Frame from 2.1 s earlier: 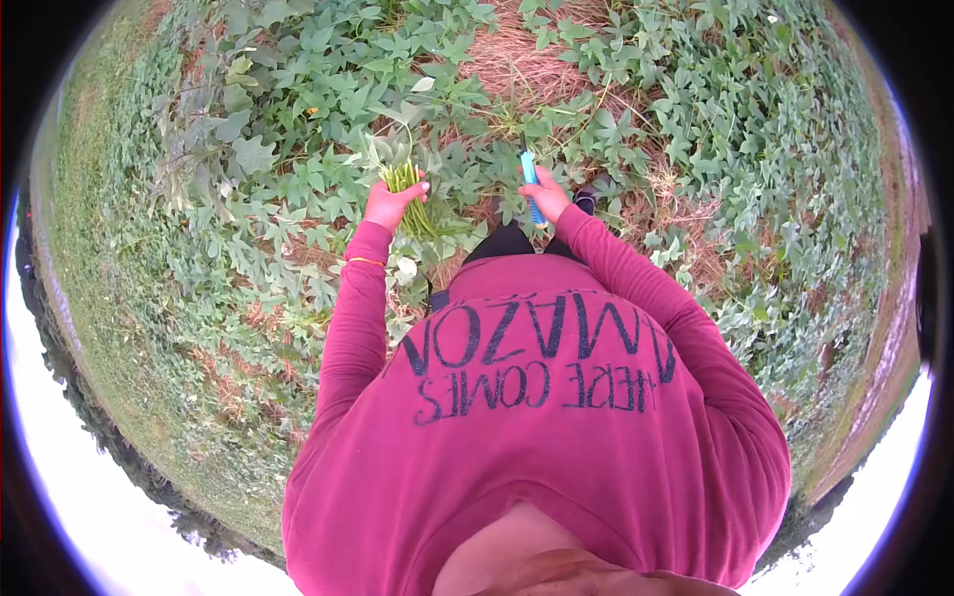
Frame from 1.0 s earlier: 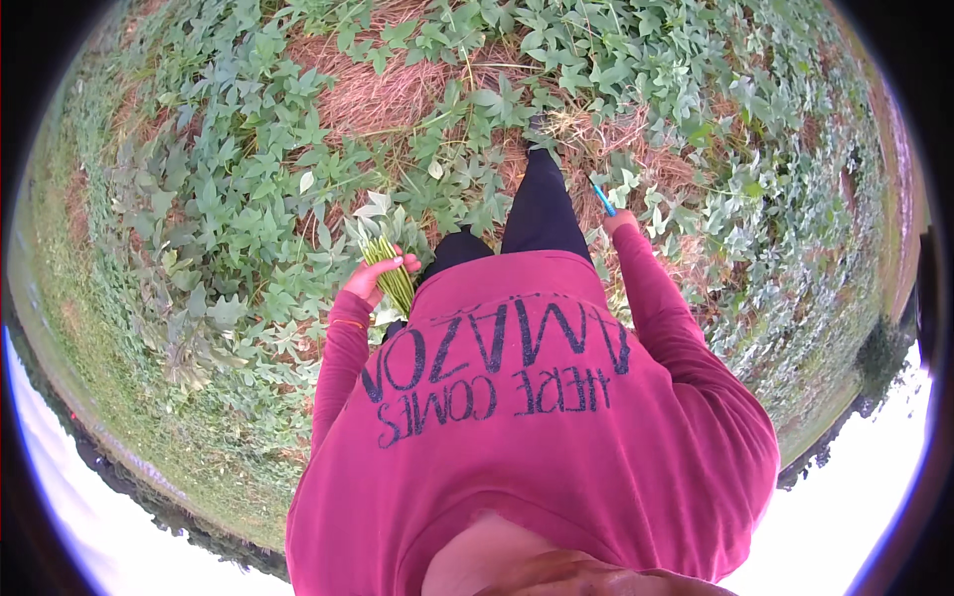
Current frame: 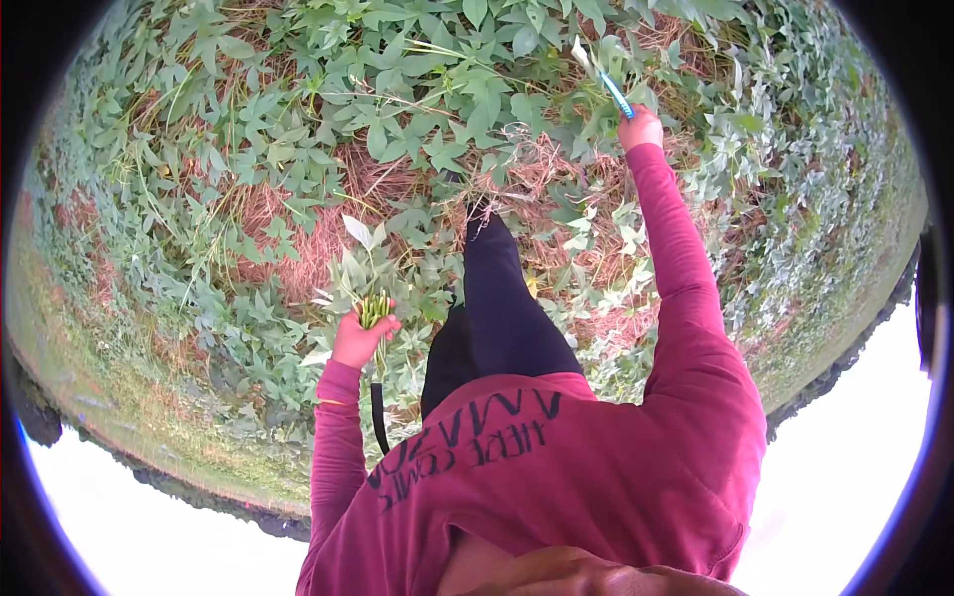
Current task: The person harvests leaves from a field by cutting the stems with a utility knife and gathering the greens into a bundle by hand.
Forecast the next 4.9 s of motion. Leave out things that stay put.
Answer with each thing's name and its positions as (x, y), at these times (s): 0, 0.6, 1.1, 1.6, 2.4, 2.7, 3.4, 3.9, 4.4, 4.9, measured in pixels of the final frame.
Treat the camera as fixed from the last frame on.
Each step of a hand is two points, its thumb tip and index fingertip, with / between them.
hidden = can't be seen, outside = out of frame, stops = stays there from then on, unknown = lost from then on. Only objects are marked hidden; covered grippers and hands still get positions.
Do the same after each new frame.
blue utility knife: (616, 95) (576, 153) (572, 170) (566, 188) (551, 213) (518, 76) (577, 192) (565, 203) (554, 212) (594, 200)
bundle of leafy green stems: (373, 307) (555, 126) (550, 131) (522, 239) (399, 227) (452, 285) (509, 177) (486, 221) (483, 270) (418, 256)
left hand: (390, 319)/(390, 304) (574, 137)/(561, 138) (565, 145)/(557, 136) (540, 247)/(531, 233) (424, 227)/(422, 204) (471, 284)/(472, 275) (515, 195)/(508, 187) (497, 239)/(488, 231) (502, 283)/(491, 272) (433, 246)/(427, 225)
right hand: (622, 113)/(624, 109) (570, 160)/(576, 163) (626, 110)/(634, 116) (548, 193)/(548, 187) (529, 218)/(526, 201) (545, 87)/(542, 66) (567, 202)/(571, 200) (571, 176)/(576, 177) (537, 212)/(531, 212) (576, 211)/(583, 202)

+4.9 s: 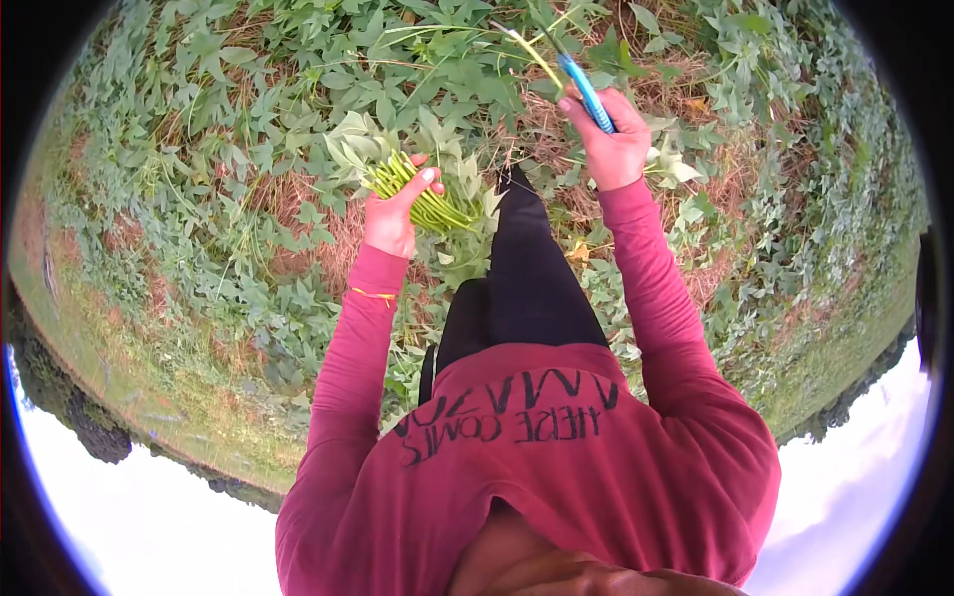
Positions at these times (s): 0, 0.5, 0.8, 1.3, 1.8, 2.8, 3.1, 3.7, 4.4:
blue utility knife: (584, 91) (473, 34) (437, 68) (469, 65) (554, 20) (694, 15) (391, 235) outside (563, 208)
bundle of leafy green stems: (414, 189) (402, 251) (452, 265) (460, 65) (435, 112) (408, 211) (373, 250) (446, 313) (316, 205)
left hand: (427, 175)/(422, 158) (425, 263)/(424, 254) (470, 263)/(476, 263) (478, 45)/(472, 56) (442, 85)/(451, 91) (408, 193)/(408, 178) (370, 237)/(361, 218) (454, 317)/(456, 301) (341, 202)/(340, 193)
right hand: (568, 106)/(573, 95) (460, 59)/(455, 51) (458, 65)/(445, 60) (485, 66)/(470, 46) (550, 27)/(579, 36) (579, 10)/outside (387, 244)/(379, 241) (479, 31)/(487, 19) (576, 201)/(559, 196)

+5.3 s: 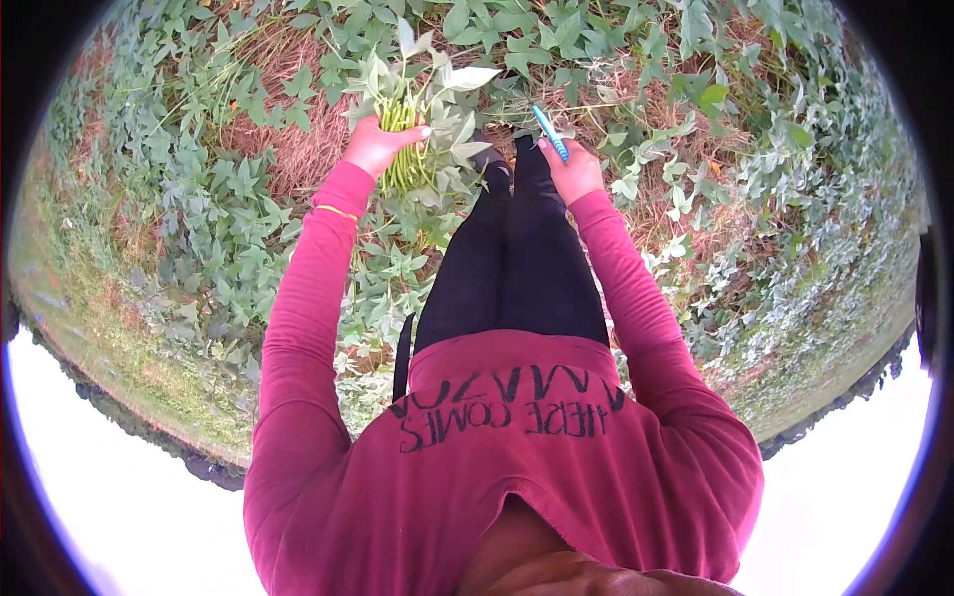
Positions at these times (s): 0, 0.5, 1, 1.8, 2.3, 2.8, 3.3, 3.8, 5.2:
blue utility knife: (549, 131) outside outside outside outside (570, 16) (523, 54) (465, 67) (635, 3)
bundle of leafy green stems: (404, 133) (423, 227) (401, 59) (486, 2) (482, 1) (449, 57) (397, 35) (357, 50) outside
left hand: (427, 136)/(420, 125) (439, 231)/(439, 225) (410, 36)/(414, 40) outside outside (474, 50)/(472, 49) (393, 7)/(399, 1) (348, 30)/(354, 19) outside
right hand: (540, 143)/(554, 148) (500, 7)/outside outside outside outside (539, 29)/(539, 31) (509, 52)/(492, 23) (474, 52)/(443, 26) (629, 1)/(641, 23)

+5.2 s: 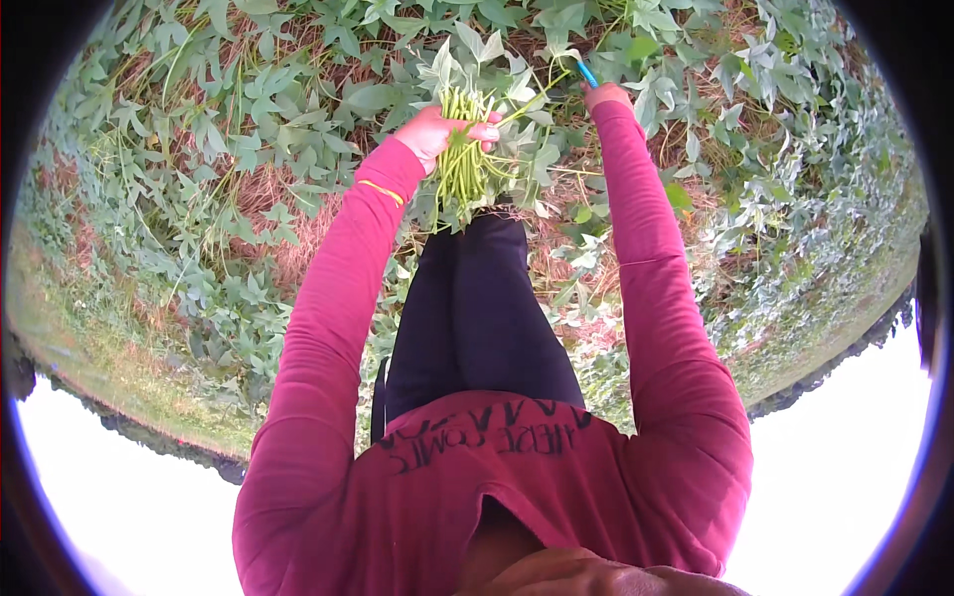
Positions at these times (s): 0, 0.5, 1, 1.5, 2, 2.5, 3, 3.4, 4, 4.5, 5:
blue utility knife: (586, 73) (513, 89) (316, 135) (334, 110) (365, 276) (502, 116) (369, 108) (297, 166) (397, 146) (381, 163) (340, 259)
bundle of leafy green stems: (465, 140) (368, 228) (318, 298) (387, 305) (358, 187) (360, 233) (348, 257) (274, 286) (280, 335) (276, 367) (315, 313)
left hand: (487, 130)/(490, 121) (374, 208)/(377, 198) (340, 303)/(338, 289) (403, 319)/(406, 310) (368, 177)/(372, 173) (354, 208)/(365, 198) (341, 240)/(349, 229) (272, 270)/(270, 257) (265, 327)/(261, 312) (255, 368)/(252, 360) (298, 304)/(292, 289)
right hand: (578, 75)/(593, 94) (459, 117)/(458, 101) (319, 160)/(305, 156) (353, 95)/(346, 91) (382, 252)/(357, 243) (494, 137)/(522, 142) (354, 137)/(350, 125) (297, 199)/(286, 189) (390, 182)/(384, 170) (384, 199)/(398, 192) (339, 288)/(334, 279)

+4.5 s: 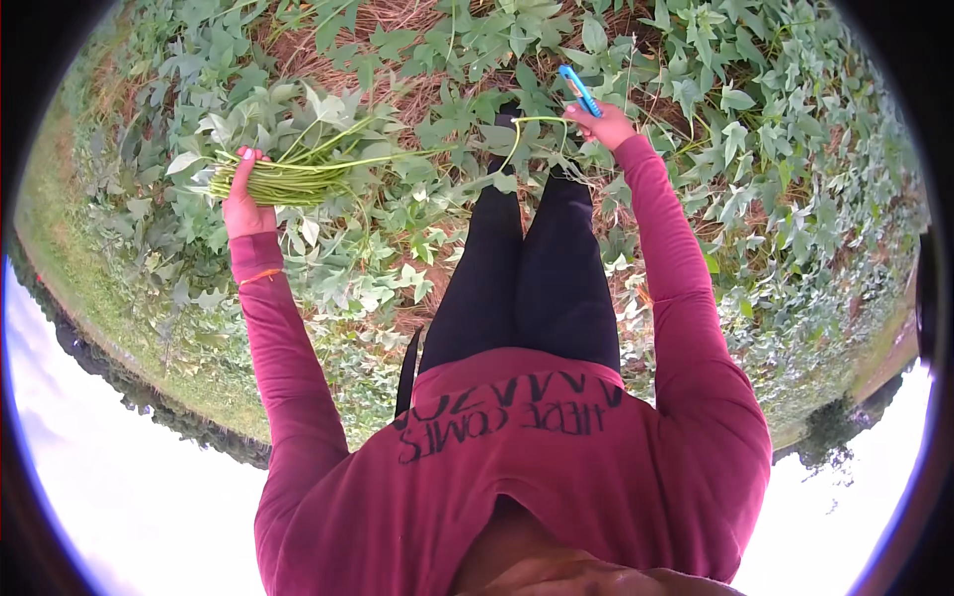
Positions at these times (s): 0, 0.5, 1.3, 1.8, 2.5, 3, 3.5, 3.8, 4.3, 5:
blue utility knife: (580, 91) (518, 120) (584, 10) (631, 168) (549, 173) (552, 45) (369, 233) (415, 124) (507, 163) (572, 134)
bundle of leafy green stems: (282, 179) (440, 143) (426, 197) (459, 98) (471, 162) (358, 189) (338, 269) (445, 290) (446, 267) (456, 232)
left hand: (258, 158)/(255, 149) (438, 116)/(434, 99) (438, 186)/(438, 182) (490, 103)/(475, 102) (485, 180)/(472, 170) (372, 179)/(365, 171) (335, 256)/(329, 248) (460, 288)/(460, 281) (453, 250)/(454, 246) (470, 230)/(459, 230)
right hand: (557, 115)/(560, 120) (482, 142)/(481, 131) (576, 28)/(581, 25) (610, 182)/(601, 170) (544, 182)/(560, 193) (494, 70)/(499, 55) (373, 234)/(361, 228) (440, 108)/(427, 106) (525, 153)/(506, 146) (562, 146)/(581, 146)

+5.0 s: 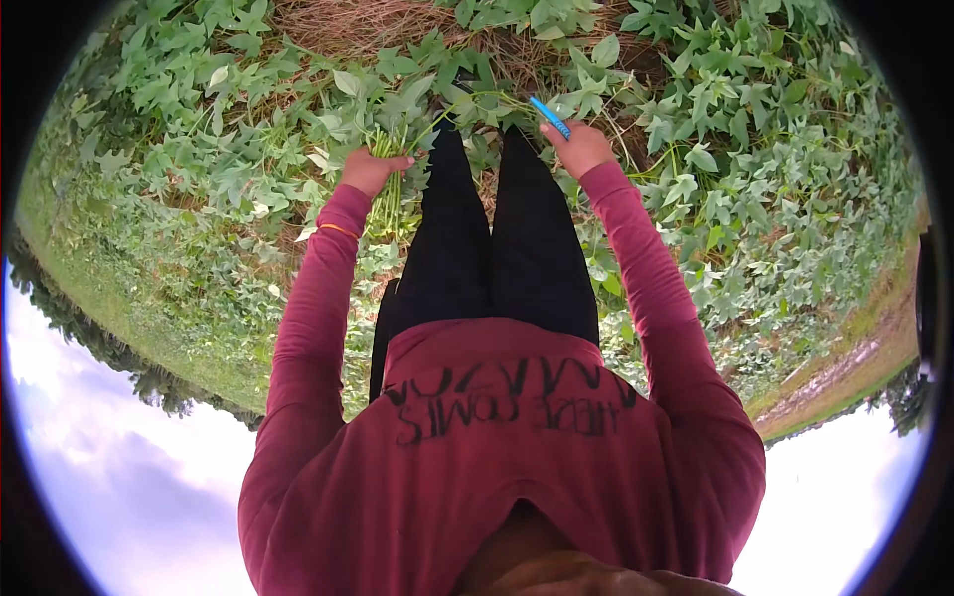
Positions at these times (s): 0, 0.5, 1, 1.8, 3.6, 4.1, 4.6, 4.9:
blue utility knife: (549, 116) (529, 141) (527, 46) outside outside outside outside outside
bundle of leafy green stems: (388, 161) (396, 204) (426, 170) (252, 149) (253, 61) (255, 71) (263, 98) (288, 112)
left hand: (402, 163)/(390, 160) (414, 205)/(406, 197) (446, 172)/(427, 161) (265, 153)/(269, 143) (247, 43)/(265, 36) (244, 56)/(260, 46) (269, 106)/(276, 96) (288, 125)/(304, 111)
right hand: (534, 122)/(550, 131) (525, 144)/(541, 146) (500, 61)/(501, 51) outside outside (274, 3)/outside outside outside

